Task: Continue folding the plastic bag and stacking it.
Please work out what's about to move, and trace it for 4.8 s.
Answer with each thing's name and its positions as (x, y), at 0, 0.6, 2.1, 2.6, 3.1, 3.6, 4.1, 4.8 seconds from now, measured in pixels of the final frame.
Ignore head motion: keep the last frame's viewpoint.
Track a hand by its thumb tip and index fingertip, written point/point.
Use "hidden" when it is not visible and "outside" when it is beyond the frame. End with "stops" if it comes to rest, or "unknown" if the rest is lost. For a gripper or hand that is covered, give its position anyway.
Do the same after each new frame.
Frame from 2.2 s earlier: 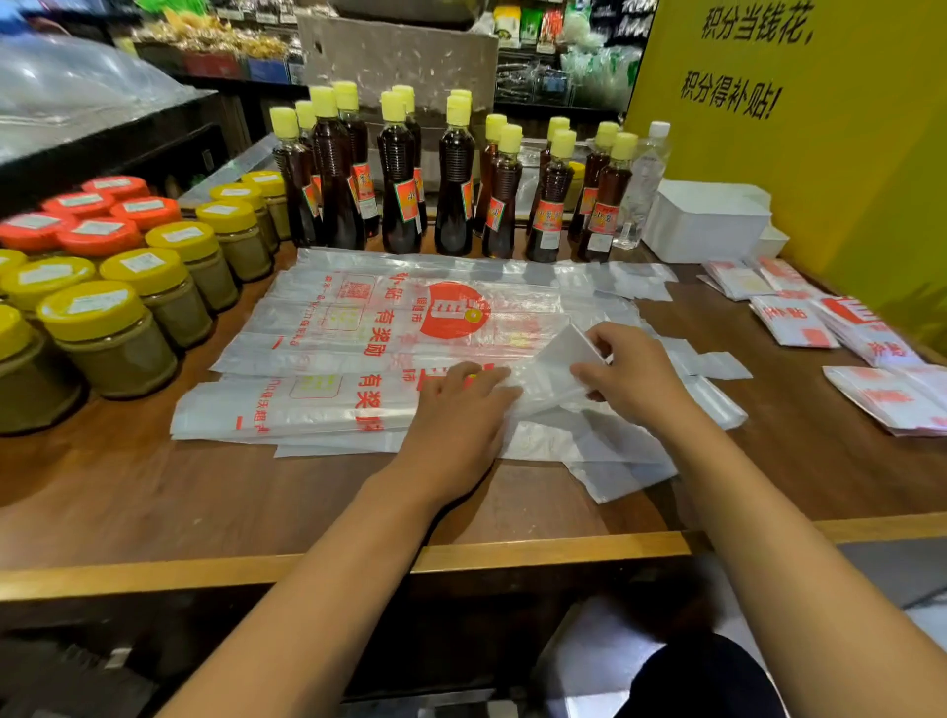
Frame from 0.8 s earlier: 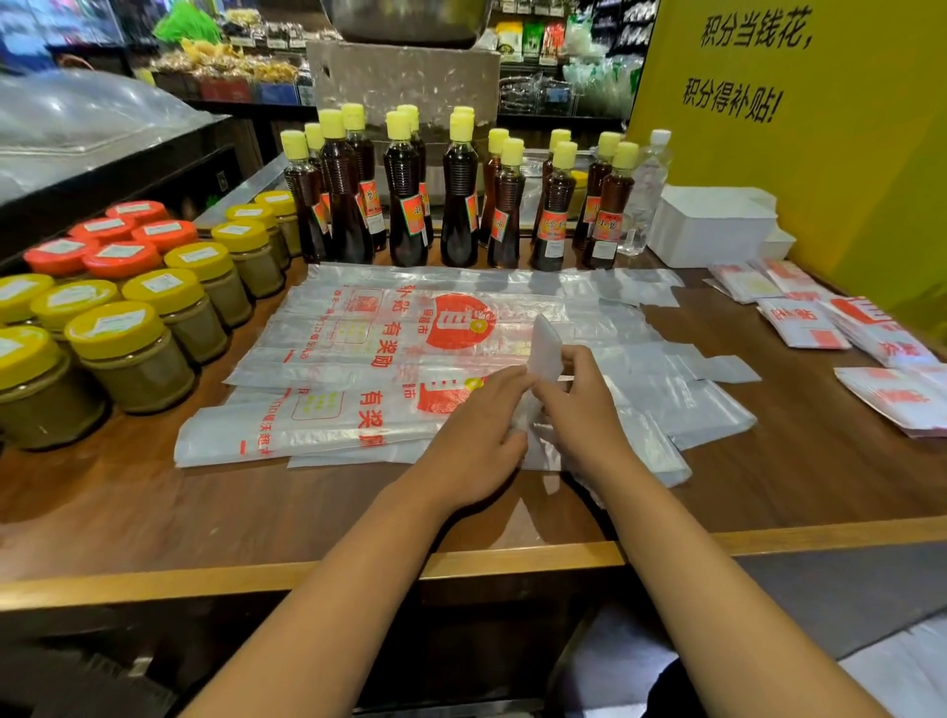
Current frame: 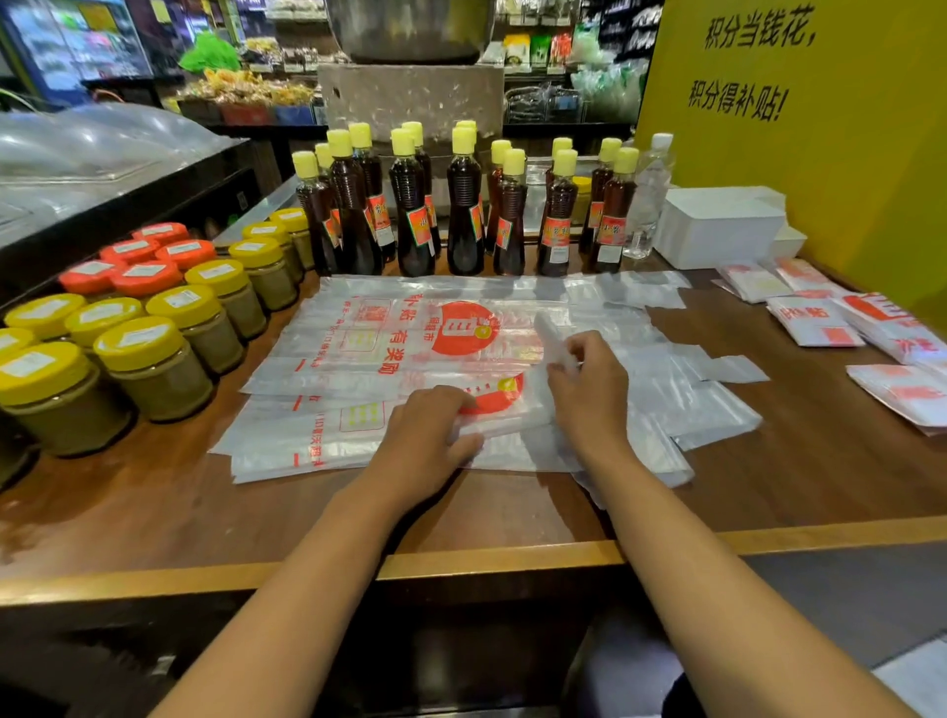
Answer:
translucent plastic bag with red print: (407, 422) (403, 438) (413, 440) (445, 413) (451, 418) (435, 428) (417, 430) (389, 429)
left hand: (483, 433)/(478, 400) (439, 400)/(439, 367) (500, 379)/(479, 325) (497, 323)/(517, 319) (504, 327)/(520, 331) (500, 342)/(509, 334) (464, 355)/(485, 346) (437, 338)/(447, 340)
right hand: (551, 361)/(560, 355) (494, 407)/(489, 402) (538, 345)/(549, 330) (525, 337)/(529, 314) (496, 348)/(523, 317) (522, 352)/(528, 343) (529, 396)/(508, 378) (514, 364)/(511, 349)

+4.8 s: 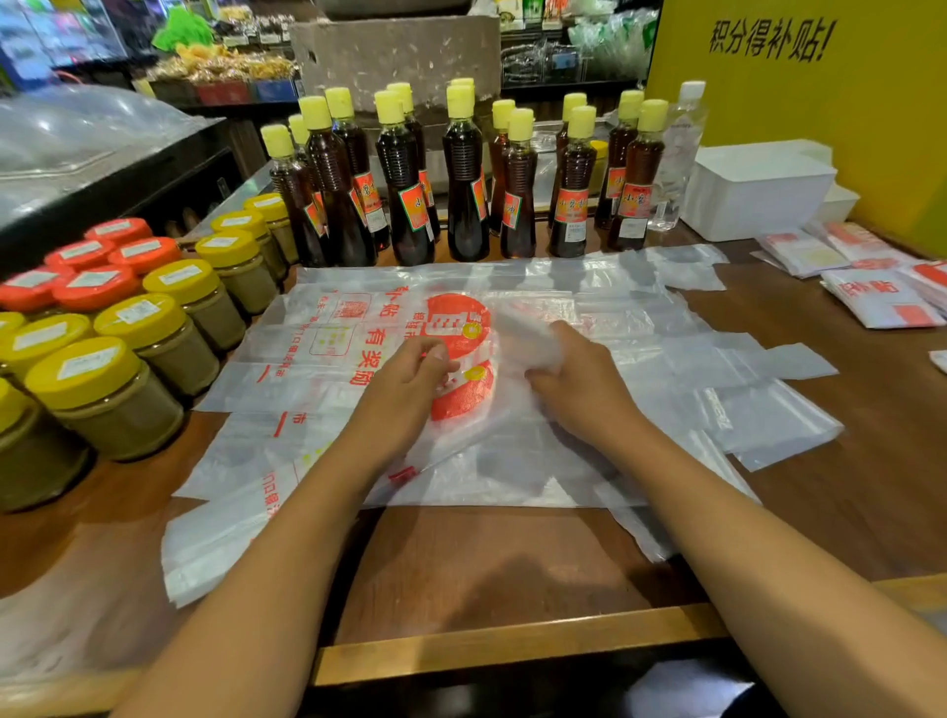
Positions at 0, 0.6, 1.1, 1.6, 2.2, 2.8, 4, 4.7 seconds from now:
translucent plastic bag with red print: (392, 456) (380, 459) (379, 465) (399, 465) (354, 480) (347, 482) (343, 488) (366, 468)
left hand: (444, 346)/(456, 346) (545, 418)/(547, 379) (549, 422)/(547, 400) (422, 315)/(434, 298) (500, 424)/(496, 421) (479, 416)/(479, 364) (489, 476)/(480, 408) (482, 461)/(479, 399)
right hand: (535, 369)/(532, 352) (540, 364)/(553, 316) (543, 365)/(539, 330) (534, 388)/(515, 372) (511, 419)/(501, 401) (513, 401)/(481, 363) (506, 416)/(493, 371) (520, 373)/(529, 347)

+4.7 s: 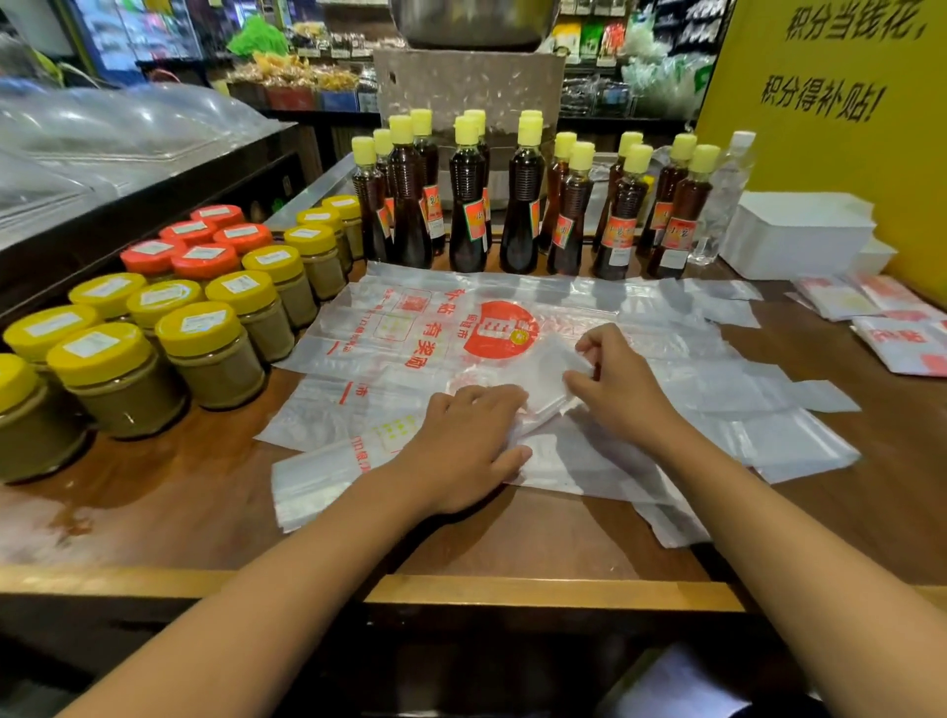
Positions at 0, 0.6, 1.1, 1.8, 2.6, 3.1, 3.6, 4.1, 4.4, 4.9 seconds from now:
translucent plastic bag with red print: (422, 441) (479, 440) (448, 439) (451, 437) (439, 440) (415, 441) (419, 438) (438, 431) (441, 432) (460, 434)
left hand: (527, 445)/(528, 392) (529, 390)/(544, 373) (549, 411)/(525, 393) (538, 428)/(517, 378) (517, 472)/(509, 406) (509, 456)/(505, 405) (514, 470)/(492, 416) (443, 469)/(415, 430) (436, 474)/(442, 419) (448, 453)/(466, 428)
right hand: (566, 374)/(576, 352) (573, 396)/(573, 381) (539, 403)/(531, 379) (547, 402)/(550, 383) (525, 431)/(520, 389) (510, 421)/(497, 383) (499, 418)/(493, 374) (501, 420)/(493, 375) (503, 418)/(493, 372) (496, 425)/(487, 378)

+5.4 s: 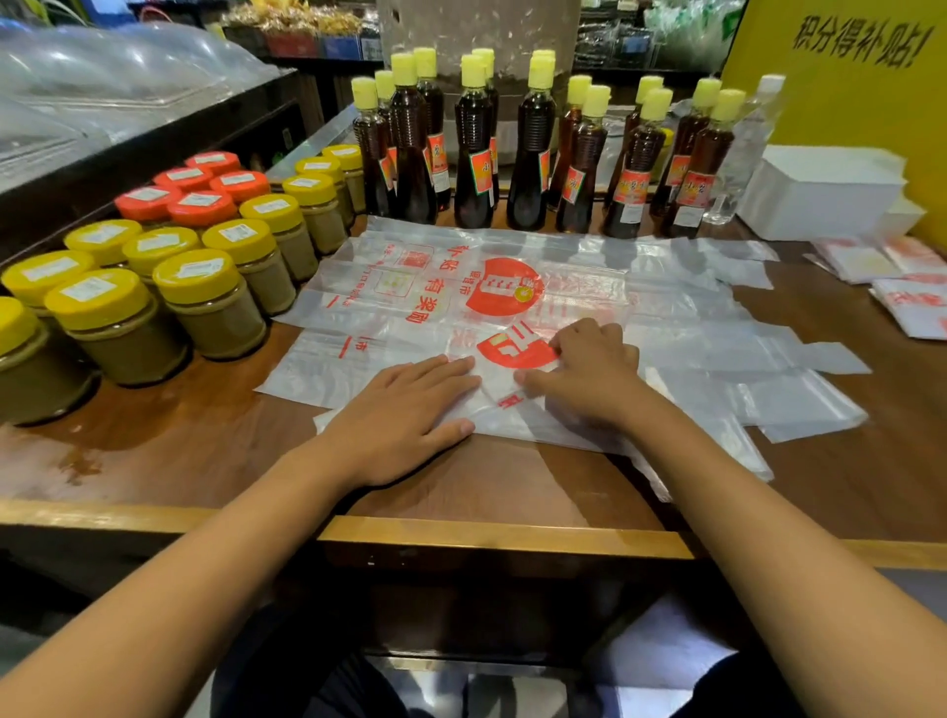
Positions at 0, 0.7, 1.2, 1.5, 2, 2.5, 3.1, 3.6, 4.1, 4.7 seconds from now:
translucent plastic bag with red print: (481, 379) (427, 397) (420, 400) (421, 405) (416, 408) (408, 409) (396, 413) (398, 421) (404, 420) (437, 407)
left hand: (472, 417)/(481, 371) (396, 342)/(412, 313) (431, 408)/(410, 360) (433, 415)/(416, 362) (437, 422)/(427, 367) (423, 445)/(412, 377) (398, 464)/(417, 425) (392, 453)/(391, 442) (381, 441)/(388, 433) (411, 412)/(399, 371)
right hand: (518, 366)/(550, 355) (485, 384)/(469, 353) (454, 395)/(444, 362) (456, 398)/(443, 369) (430, 404)/(423, 371) (432, 410)/(421, 357) (424, 418)/(416, 363) (422, 422)/(423, 376) (429, 418)/(431, 378) (471, 378)/(486, 361)

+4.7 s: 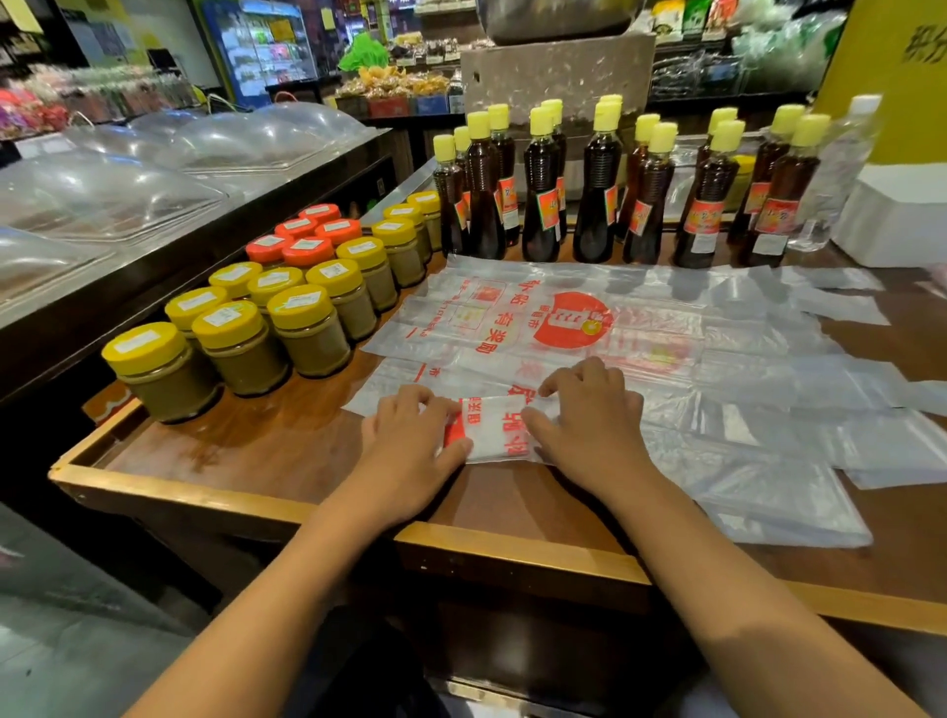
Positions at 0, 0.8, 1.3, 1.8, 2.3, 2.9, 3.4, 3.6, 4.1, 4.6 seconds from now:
translucent plastic bag with red print: (493, 428) (563, 387) (524, 401) (541, 409) (552, 428) (553, 434) (547, 443) (560, 411) (810, 392) (913, 480)
left hand: (468, 431)/(460, 393) (551, 424)/(574, 410) (494, 390)/(507, 385) (512, 416)/(532, 400) (542, 423)/(555, 376) (540, 429)/(551, 382) (533, 405)/(534, 398) (540, 371)/(539, 362) (807, 365)/(806, 383) outside/(929, 421)
right hand: (525, 402)/(541, 386) (571, 367)/(557, 335) (527, 419)/(532, 402) (550, 414)/(545, 375) (561, 415)/(548, 385) (559, 434)/(562, 382) (553, 451)/(552, 385) (584, 399)/(591, 351) (884, 386)/(895, 348) outside

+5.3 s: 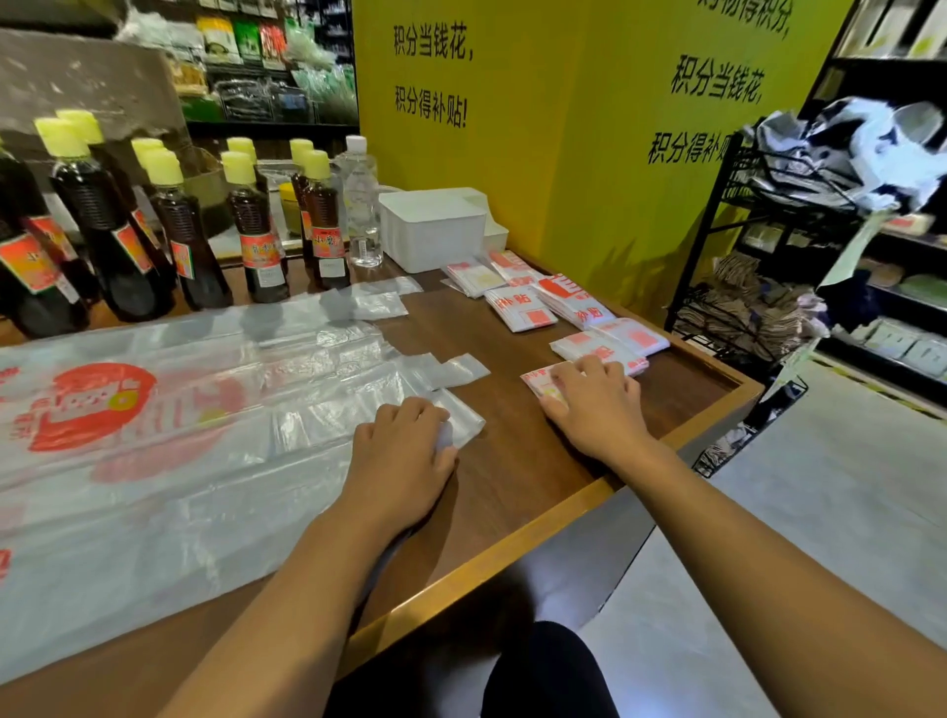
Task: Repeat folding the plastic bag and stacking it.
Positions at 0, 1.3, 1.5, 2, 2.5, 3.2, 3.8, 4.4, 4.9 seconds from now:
translucent plastic bag with red print: (89, 425) (118, 425) (115, 422) (129, 446) (145, 488) (146, 466) (131, 474) (139, 470) (158, 466)
left hand: (449, 434)/(447, 409) (63, 495)/(89, 487) (6, 511)/(26, 501) (50, 511)/(59, 529) outside outside outside/(1, 558) (59, 536)/(67, 484) (68, 532)/(69, 482)
right hand: (542, 392)/(553, 368) (216, 447)/(215, 443) (231, 437)/(228, 441) (244, 441)/(240, 458) (288, 478)/(281, 491) (279, 424)/(290, 428) (204, 467)/(196, 458) (106, 522)/(123, 496) (291, 417)/(315, 404)

